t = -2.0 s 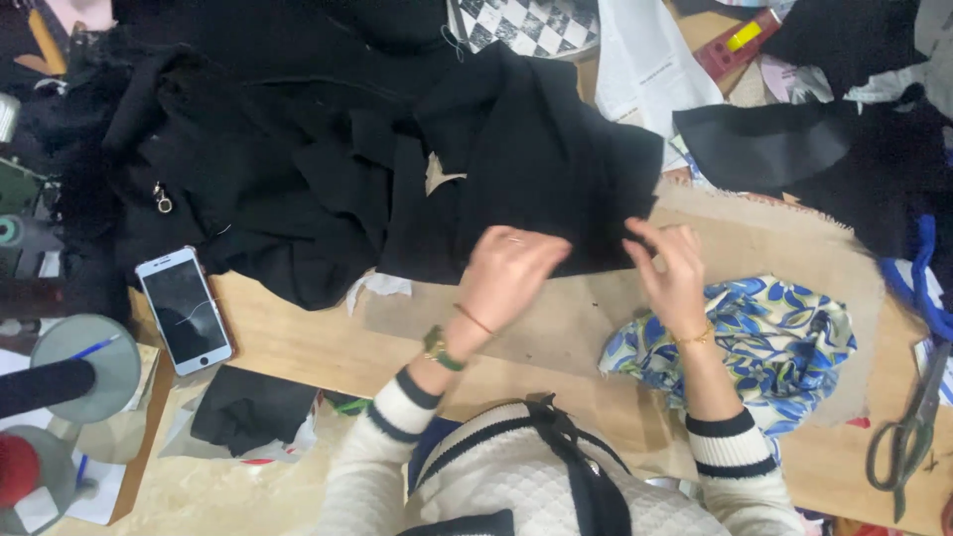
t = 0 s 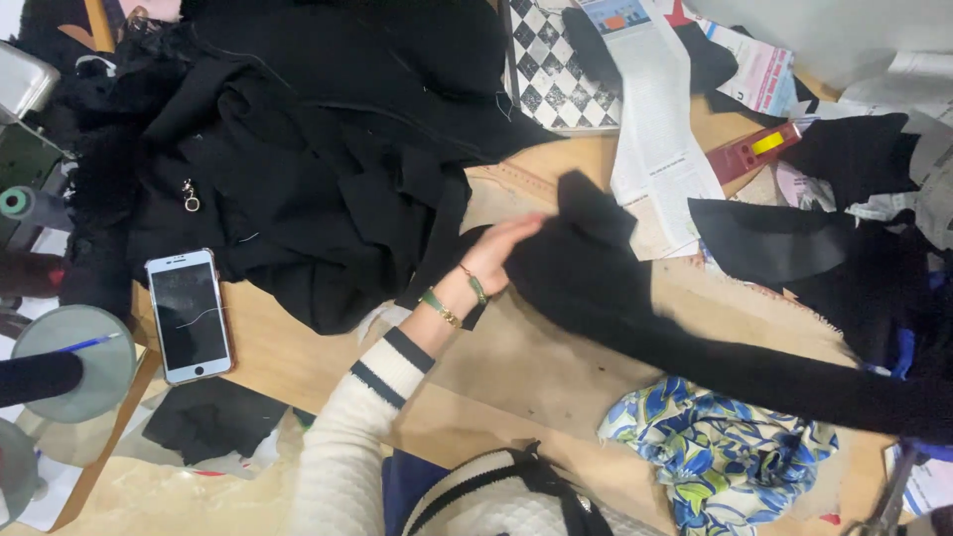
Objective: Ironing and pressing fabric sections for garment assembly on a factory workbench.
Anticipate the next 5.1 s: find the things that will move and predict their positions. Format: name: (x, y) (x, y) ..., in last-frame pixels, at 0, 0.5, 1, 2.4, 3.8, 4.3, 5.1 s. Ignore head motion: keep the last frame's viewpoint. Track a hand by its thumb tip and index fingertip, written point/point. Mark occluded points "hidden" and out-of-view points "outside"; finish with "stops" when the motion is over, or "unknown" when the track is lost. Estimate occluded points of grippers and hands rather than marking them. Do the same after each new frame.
large black garment panel: (640, 313) (743, 87) (619, 83) (592, 29) (602, 147) stops
blue floral cloth: (722, 450) (722, 450) (722, 450) (722, 450) (722, 450) (794, 397) (825, 344)
black curved seamed panel: (357, 67) (357, 67) (357, 67) (357, 67) (357, 67) (357, 67) (382, 45)
left hand: (543, 213)/(545, 205) outside outside (538, 51)/(522, 17) (521, 278)/(514, 250) (297, 65)/(255, 40) outside

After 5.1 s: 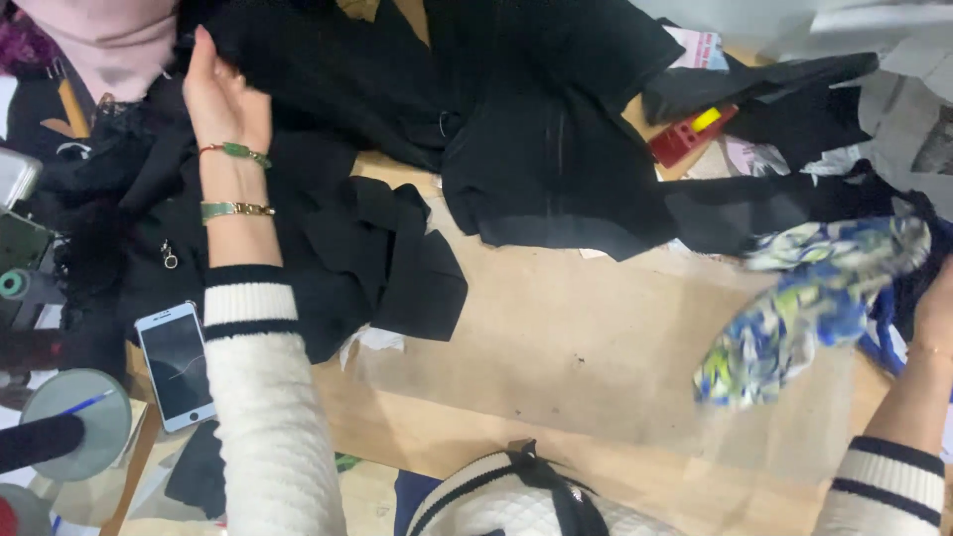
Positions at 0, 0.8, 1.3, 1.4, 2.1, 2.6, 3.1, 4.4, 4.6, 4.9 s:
blue floral cloth: (804, 298) (884, 312) (884, 312) (874, 293) (841, 279) stops
black curved seamed panel: (320, 82) (609, 326) (635, 313) (625, 311) (644, 319) (639, 276) (618, 314) (610, 330) (600, 327) (614, 330)
left hand: (206, 33)/(218, 37) (586, 330)/(641, 313) (554, 380)/(564, 379) (549, 384)/(559, 377) (552, 324)/(544, 325) (505, 264)/(529, 245) (506, 328)/(499, 312) (464, 290)/(443, 264) (485, 264)/(474, 239) (473, 272)/(465, 245)
right hand: (947, 251)/(924, 252) (685, 350)/(640, 335) (778, 307)/(814, 296) (760, 321)/(807, 304) (765, 358)/(764, 353) (819, 307)/(804, 312) (776, 373)/(780, 370) (763, 338)/(781, 321) (709, 322)/(718, 310) (716, 316)/(725, 301)

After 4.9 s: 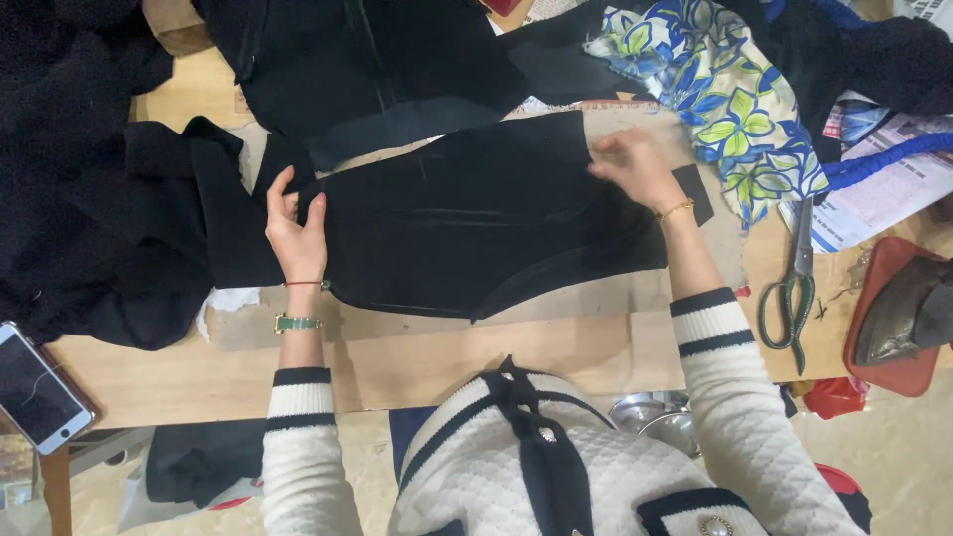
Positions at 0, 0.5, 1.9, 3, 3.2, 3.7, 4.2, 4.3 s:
black pointed fabric scrap: (238, 220) (238, 220) (238, 220) (238, 220) (133, 237) (254, 197) (225, 212) (225, 212)
left hand: (316, 198)/(290, 170) (313, 184)/(290, 157) (421, 319)/(391, 278) (134, 285)/(105, 268) (6, 334)/outside (297, 268)/(304, 259) (115, 250)/(87, 234) (93, 254)/(16, 250)
right hand: (588, 170)/(595, 151) (591, 152)/(600, 141) (657, 233)/(684, 203) (470, 267)/(480, 225) (464, 258)/(480, 216) (456, 258)/(469, 216) (466, 258)/(477, 217) (476, 255)/(487, 215)

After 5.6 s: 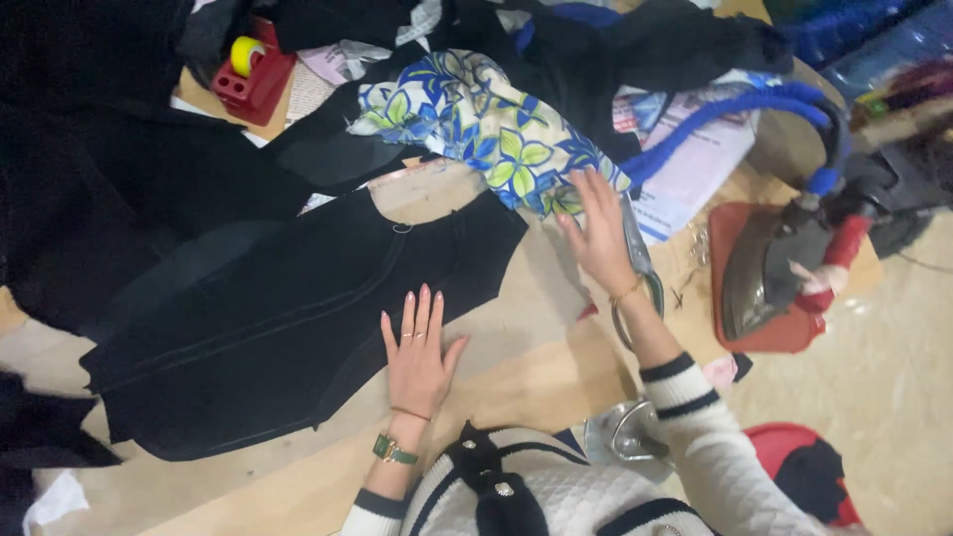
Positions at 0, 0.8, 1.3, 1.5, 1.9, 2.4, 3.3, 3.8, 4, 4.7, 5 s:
long black fabric strip: (625, 52) (619, 46) (632, 166) (520, 246) (396, 340) (434, 319) (418, 346) (438, 394) (436, 400) (414, 410) (446, 403)
left hand: (467, 338)/(442, 294) (466, 333)/(441, 293) (452, 343)/(431, 302) (461, 354)/(422, 297) (385, 377)/(378, 363) (347, 368)/(348, 393) (287, 453)/(256, 432) (269, 481)/(250, 447) (257, 489)/(247, 460) (210, 502)/(186, 483) (237, 500)/(209, 481)
right hand: (557, 213)/(570, 172) (619, 29)/(629, 26) (725, 110)/(673, 82) (587, 198)/(546, 193) (482, 268)/(453, 276) (541, 270)/(546, 266) (554, 269)/(553, 243) (632, 320)/(641, 296) (660, 325)/(665, 313) (597, 367)/(603, 344) (696, 309)/(711, 304)

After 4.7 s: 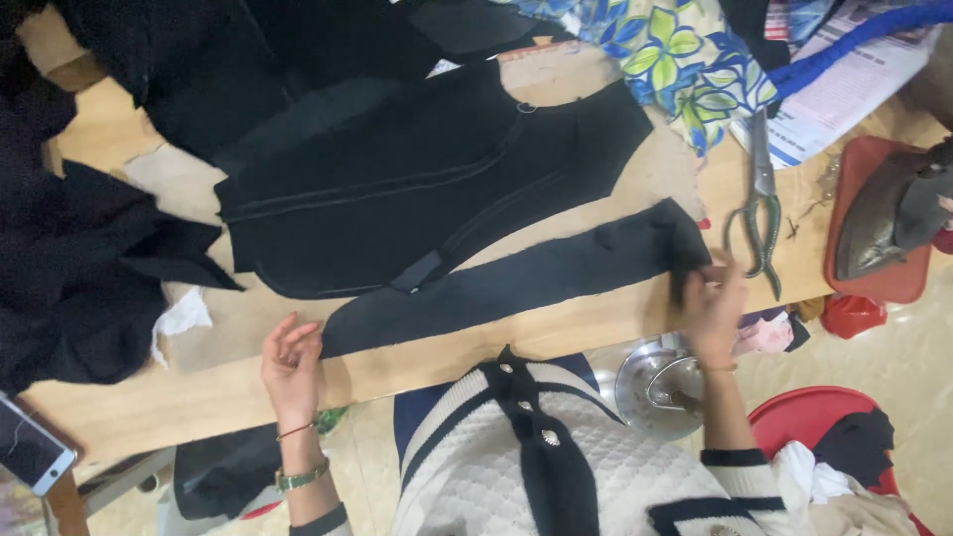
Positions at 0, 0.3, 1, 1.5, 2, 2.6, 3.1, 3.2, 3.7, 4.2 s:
long black fabric strip: (521, 280) (558, 275) (592, 282) (636, 271) (633, 221) (663, 87) (763, 224) (770, 203) (623, 240) (620, 238)
left hand: (316, 337)/(295, 316) (340, 339)/(319, 316) (447, 300)/(440, 270) (659, 290)/(680, 265) (937, 337)/outside (898, 214)/(916, 130) (694, 217)/(763, 160) (708, 211)/(736, 192) (615, 295)/(630, 255) (608, 261)/(617, 260)
right hand: (701, 276)/(714, 253) (824, 230)/(844, 225) (772, 232)/(794, 205) (711, 260)/(730, 230) (742, 119)/(749, 116) outside (868, 206)/(878, 202) (874, 158)/(889, 125) outside outside

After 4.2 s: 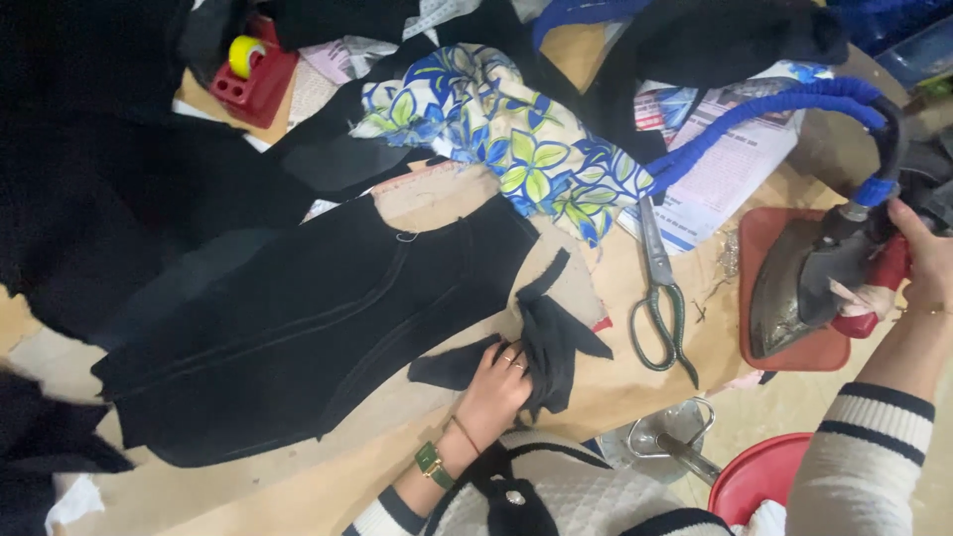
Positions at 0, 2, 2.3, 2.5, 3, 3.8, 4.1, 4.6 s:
long black fabric strip: (536, 345) (581, 130) (560, 131) (551, 150) stops
wide black fabric strip: hidden hidden outside (827, 301) (513, 309) (391, 376) (379, 378) (404, 373)
left hand: (520, 378)/(531, 375) (635, 145)/(582, 141) (672, 235)/(606, 164) (685, 332)/(674, 224) (382, 401)/(390, 385) (225, 481)/(225, 486) (220, 517)/(226, 516) (374, 454)/(373, 447)

